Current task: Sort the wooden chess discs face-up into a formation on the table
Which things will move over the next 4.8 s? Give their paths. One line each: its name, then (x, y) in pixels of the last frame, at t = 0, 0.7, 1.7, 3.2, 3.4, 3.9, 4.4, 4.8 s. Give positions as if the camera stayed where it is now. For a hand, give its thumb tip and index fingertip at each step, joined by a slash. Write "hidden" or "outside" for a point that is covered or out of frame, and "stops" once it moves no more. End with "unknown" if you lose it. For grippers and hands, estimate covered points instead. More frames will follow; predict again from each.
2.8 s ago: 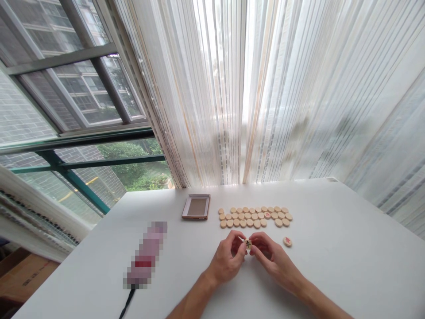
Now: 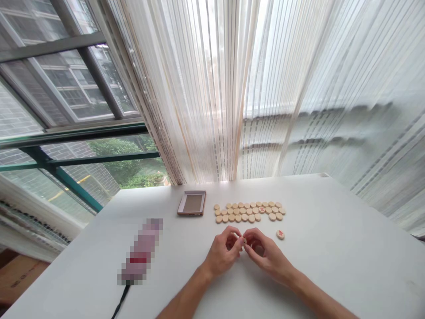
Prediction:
wooden chess disc with dark character: (244, 240) (243, 241) (243, 240) (244, 243) (245, 243) (244, 240) (259, 243) (291, 246)
left hand: (243, 240)/(242, 239) (243, 239)/(240, 239) (242, 239)/(241, 237) (246, 251)/(245, 239) (246, 252)/(245, 240) (246, 249)/(245, 238) (244, 247)/(243, 236) (244, 246)/(244, 238)
right hand: (245, 244)/(243, 242) (245, 244)/(243, 242) (246, 243)/(243, 240) (246, 241)/(248, 244) (247, 240)/(248, 243) (246, 240)/(247, 242) (262, 243)/(264, 245) (290, 249)/(290, 245)

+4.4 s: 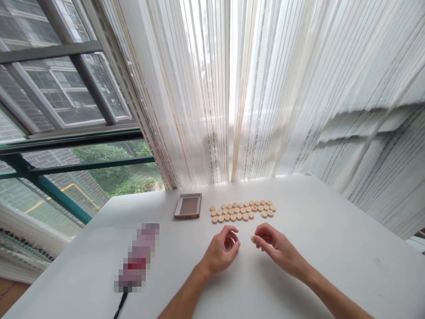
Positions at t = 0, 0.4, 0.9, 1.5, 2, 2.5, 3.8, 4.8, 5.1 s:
wooden chess disc with dark character: (254, 238) (282, 239) (237, 232) (239, 235) (241, 238) (277, 241) stops
left hand: (240, 244)/(238, 234) (240, 243)/(239, 235) (239, 236)/(239, 235) (240, 238)/(239, 241) (242, 243)/(240, 238) (240, 243)/(239, 244) stops
right hand: (256, 237)/(258, 239) (281, 241)/(281, 238) (240, 233)/(235, 232) (241, 240)/(237, 236) (243, 236)/(241, 236) (279, 241)/(278, 242) (278, 229)/(277, 231) (266, 209)/(264, 211) (273, 226)/(269, 225)

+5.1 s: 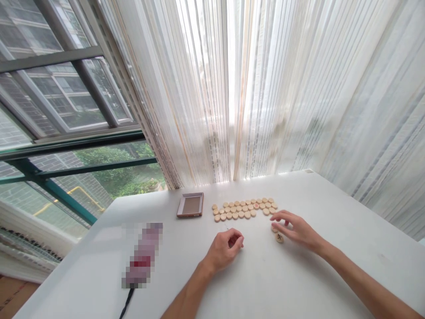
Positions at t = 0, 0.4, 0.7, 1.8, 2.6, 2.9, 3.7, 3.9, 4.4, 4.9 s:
wooden chess disc with red character: (256, 206) (256, 206) (256, 206) (256, 206) (256, 207) (259, 212) (239, 236) (239, 229) stops
small white cotton swab: hidden hidden hidden hidden (226, 224) (227, 224) (231, 226) (232, 227) (234, 230) hidden
left hand: (243, 239)/(244, 243) (243, 239)/(244, 242) (243, 239)/(244, 243) (243, 238)/(244, 243) (226, 226)/(231, 223) (229, 229)/(234, 228) (232, 227)/(234, 226) (234, 227)/(234, 225) (238, 232)/(238, 228) (241, 234)/(239, 226)
right hand: (275, 223)/(272, 222) (281, 238)/(273, 230) (282, 235)/(274, 230) (266, 211)/(261, 209) (261, 208)/(255, 210) (264, 214)/(258, 215) (242, 239)/(237, 232) (241, 233)/(236, 226) stops

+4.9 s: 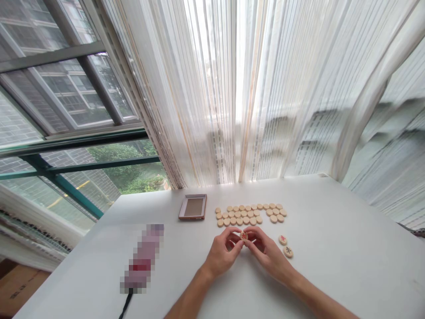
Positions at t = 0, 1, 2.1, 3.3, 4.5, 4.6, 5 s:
wooden chess disc with red character: (244, 236) (244, 237) (245, 240) (244, 240) (301, 242) (303, 255) (296, 269)
right hand: (247, 240)/(243, 234) (247, 240)/(242, 233) (247, 242)/(246, 240) (248, 241)/(244, 239) (302, 243)/(300, 242) (304, 253)/(302, 253) (293, 260)/(300, 268)

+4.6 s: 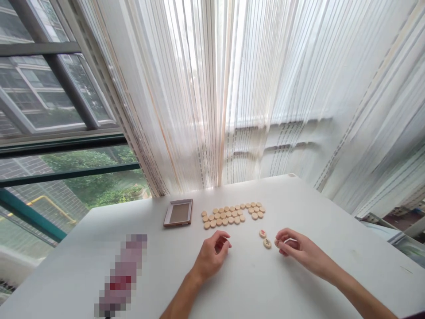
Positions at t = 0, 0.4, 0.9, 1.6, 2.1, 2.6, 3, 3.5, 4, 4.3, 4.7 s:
wooden chess disc with red character: (278, 244) (273, 257) stops
wooden chess disc with dark character: (204, 214) (204, 214) (204, 214) (204, 214) (204, 214) (204, 214) (203, 205) (208, 204) (229, 244) (224, 239) (223, 237)
left hand: (229, 243)/(230, 239) (229, 243)/(230, 240) (230, 244)/(230, 241) (226, 239)/(227, 237) (199, 222)/(198, 218) (202, 225)/(204, 224) (202, 225)/(205, 224) (205, 225)/(207, 224) (226, 240)/(227, 235) (224, 237)/(225, 236) (222, 234)/(222, 235)
right hand: (278, 241)/(277, 243) (271, 250)/(277, 257) (272, 251)/(275, 253) (277, 235)/(275, 232) (220, 207)/(217, 206) unknown

